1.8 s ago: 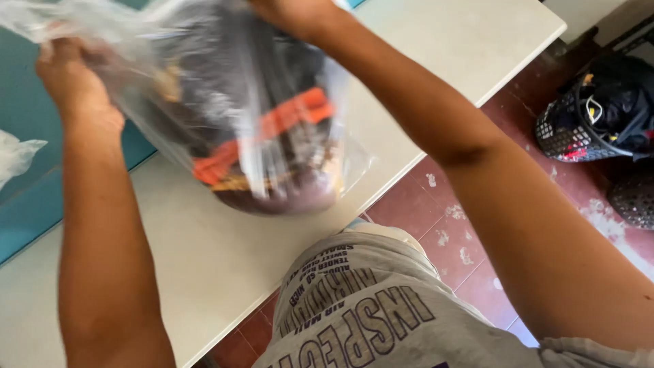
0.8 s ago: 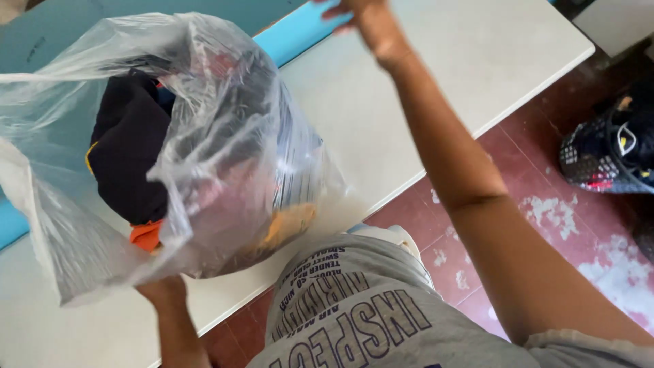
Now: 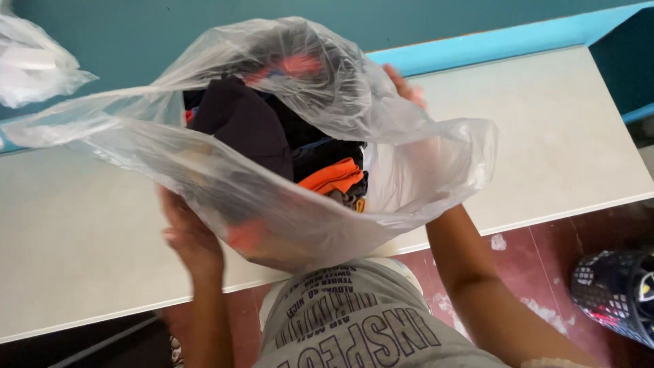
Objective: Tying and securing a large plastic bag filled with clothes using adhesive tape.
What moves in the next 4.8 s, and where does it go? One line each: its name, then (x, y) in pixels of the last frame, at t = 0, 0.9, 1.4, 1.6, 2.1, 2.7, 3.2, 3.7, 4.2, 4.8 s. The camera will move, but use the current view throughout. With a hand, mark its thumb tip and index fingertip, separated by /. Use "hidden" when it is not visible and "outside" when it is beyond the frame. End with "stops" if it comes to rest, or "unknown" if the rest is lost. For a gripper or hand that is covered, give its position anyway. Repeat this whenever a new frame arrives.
clear plastic bag of clothes: (291, 153) (255, 164) (226, 130) (224, 131) (218, 131) (242, 135) (234, 137) (232, 125) (202, 129) (188, 132)
left hand: (167, 236)/(162, 179) (41, 62)/(87, 58) outside/(12, 112) unknown
right hand: (398, 73)/(386, 50) (456, 118)/(430, 109) unknown

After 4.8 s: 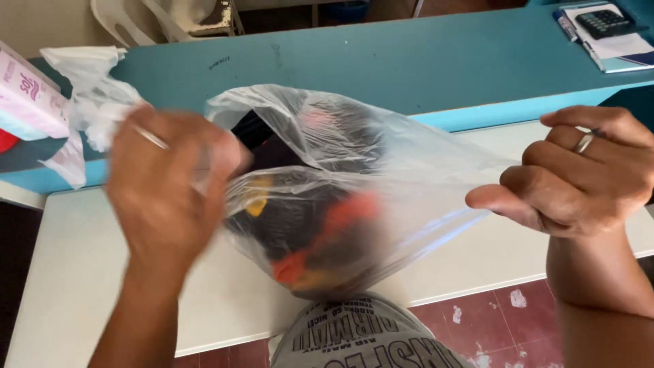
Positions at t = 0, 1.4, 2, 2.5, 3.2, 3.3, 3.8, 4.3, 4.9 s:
left hand: (240, 143)/(216, 135) (276, 133)/(280, 119) (318, 150)/(301, 144) (329, 185)/(296, 147) (306, 168)/(295, 197) (304, 165)/(293, 196) (290, 171)/(279, 201) (296, 160)/(287, 187) (67, 198)/(58, 176)
right hand: (464, 199)/(517, 180) (332, 233)/(317, 161) (317, 147)/(314, 139) (325, 158)/(325, 148) (398, 125)/(400, 128) (414, 108)/(434, 113) (442, 101)/(420, 96) (328, 188)/(335, 109) (304, 167)/(315, 172)

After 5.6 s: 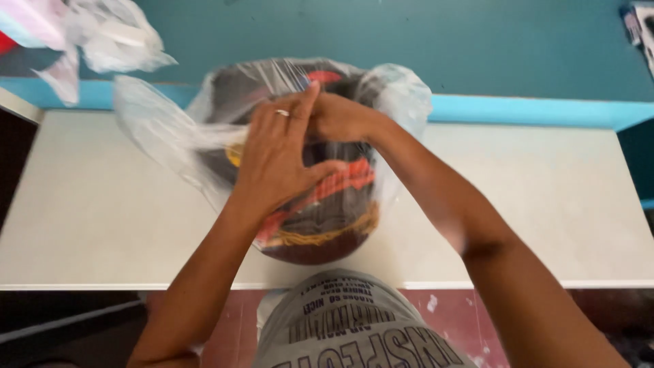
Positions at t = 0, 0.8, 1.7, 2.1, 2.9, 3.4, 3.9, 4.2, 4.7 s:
clear plastic bag of clothes: (296, 158) (305, 168) (309, 171) (307, 165) (293, 161) (292, 152) (288, 165) (292, 177) (299, 173)
roll of clear packing tape: hidden hidden outside outside outside outside outside (229, 26) (323, 32)
left hand: (346, 167)/(311, 86) (330, 136)/(326, 147) (287, 151)/(265, 166) (286, 152)/(264, 173) outside outside outside (198, 8)/(218, 11) (316, 31)/(330, 6)
right hand: (286, 129)/(276, 113) (343, 173)/(347, 104) (329, 137)/(344, 153) (298, 165)/(310, 157) (286, 147)/(309, 160) (285, 146)/(306, 160) (282, 142)/(307, 156) (290, 145)/(314, 158) (304, 152)/(311, 146)

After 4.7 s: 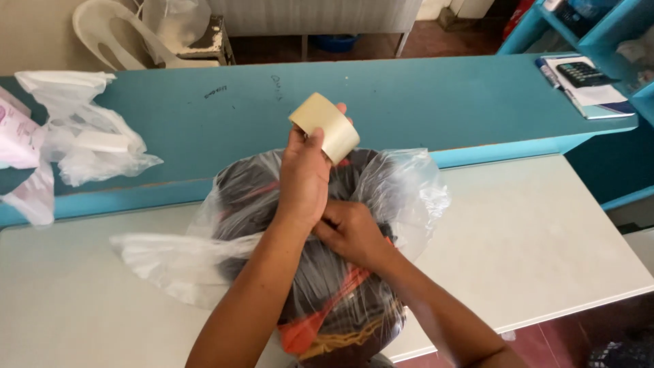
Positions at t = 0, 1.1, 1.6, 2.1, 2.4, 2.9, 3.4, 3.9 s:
left hand: (318, 128)/(322, 104) (311, 139)/(324, 109) (277, 129)/(305, 111) (296, 135)/(334, 117) (330, 151)/(353, 132) (279, 133)/(311, 108) stops
right hand: (312, 229)/(317, 222) (360, 152)/(351, 137) (354, 165)/(355, 141) (361, 157)/(350, 151) (362, 152)/(351, 154) (342, 165)/(345, 139) (335, 166)/(344, 142) (326, 175)/(337, 148)

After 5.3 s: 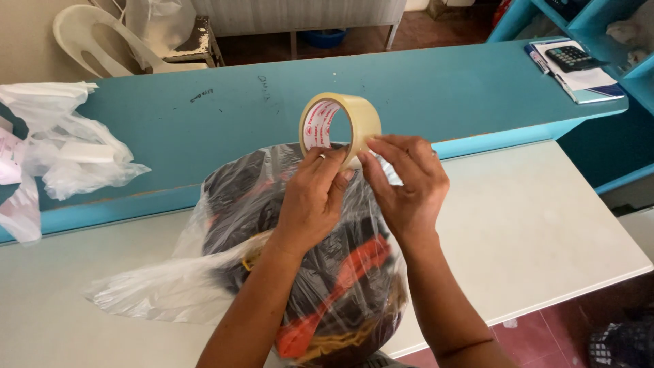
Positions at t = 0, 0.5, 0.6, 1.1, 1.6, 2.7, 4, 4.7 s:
roll of clear packing tape: (340, 129) (338, 129) (336, 131) (338, 130) (342, 134) (353, 157) (345, 176) (356, 158)
left hand: (349, 169)/(346, 147) (349, 170)/(350, 145) (350, 170)/(349, 147) (352, 175)/(350, 151) (354, 175)/(349, 159) (347, 181)/(345, 171) (331, 176)/(340, 150) (344, 189)/(334, 134)
right hand: (364, 153)/(372, 142) (370, 150)/(380, 151) (372, 150)/(378, 149) (361, 164)/(375, 158) (376, 157)/(384, 160) (397, 156)/(406, 158) (417, 157)/(424, 165) (437, 131)/(426, 147)

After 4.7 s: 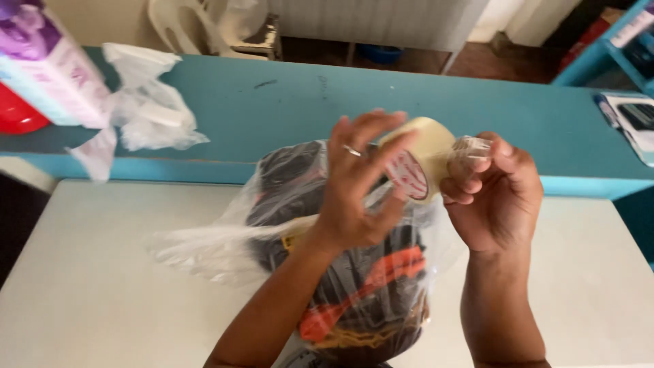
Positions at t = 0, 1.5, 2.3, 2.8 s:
roll of clear packing tape: (421, 159) (369, 239) (358, 203) (414, 198)
left hand: (403, 187)/(409, 132) (336, 168)/(340, 164) (404, 74)/(411, 51) (378, 73)/(385, 59)
right hand: (506, 149)/(492, 163) (379, 218)/(364, 187) (403, 204)/(387, 190) (404, 223)/(399, 203)

